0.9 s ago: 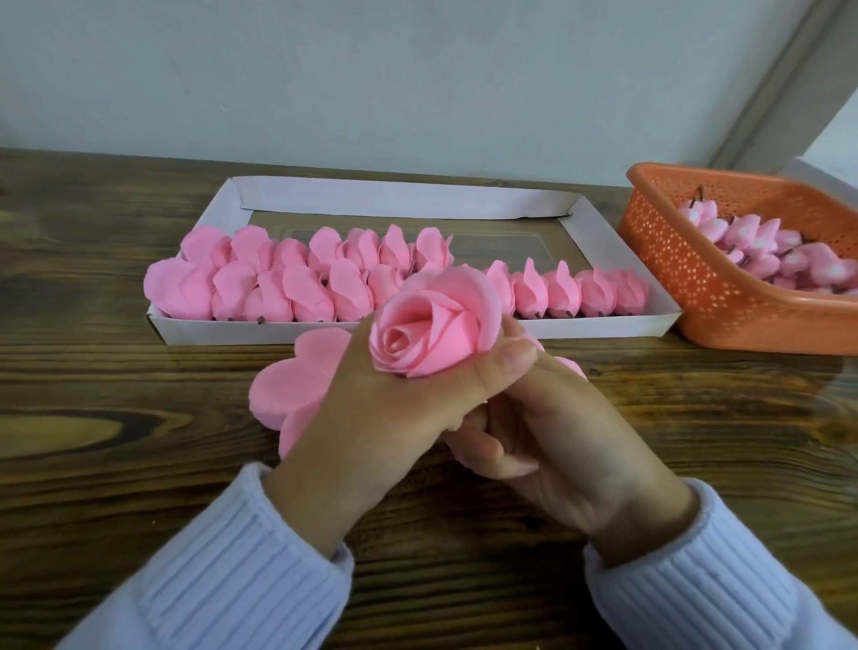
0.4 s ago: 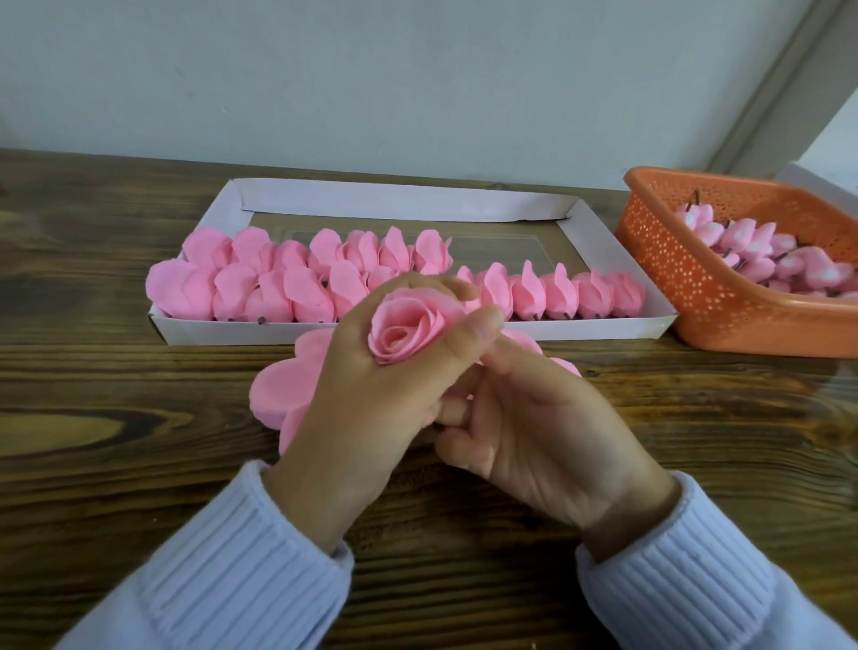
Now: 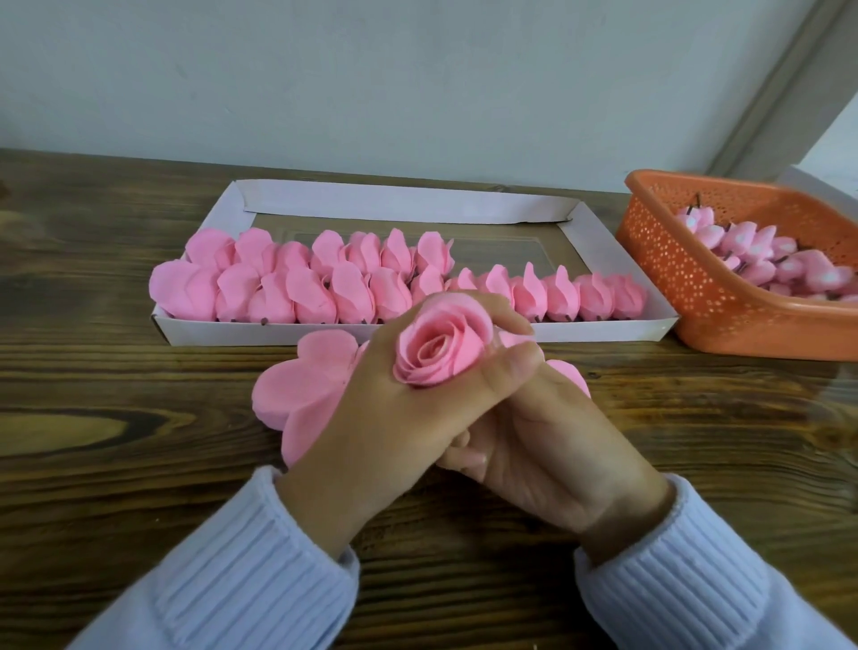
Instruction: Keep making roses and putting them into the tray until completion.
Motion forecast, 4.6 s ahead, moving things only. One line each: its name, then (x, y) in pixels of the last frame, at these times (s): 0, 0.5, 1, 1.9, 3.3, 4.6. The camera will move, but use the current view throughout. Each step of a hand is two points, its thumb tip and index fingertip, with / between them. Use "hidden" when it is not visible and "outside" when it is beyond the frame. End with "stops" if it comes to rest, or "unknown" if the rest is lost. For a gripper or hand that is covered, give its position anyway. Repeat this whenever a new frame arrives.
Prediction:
pink foam rose: (441, 340) (418, 335) (417, 338) (404, 337) (407, 337) (461, 252)
left hand: (541, 365)/(533, 328) (508, 328)/(521, 319) (518, 348)/(505, 350) (509, 336)/(487, 360) (527, 307)/(508, 351) (346, 294)/(359, 287)
right hand: (445, 343)/(401, 365) (456, 352)/(411, 358) (456, 350)/(406, 328) (433, 376)/(414, 371) (433, 373)/(430, 334) (452, 248)/(450, 245)

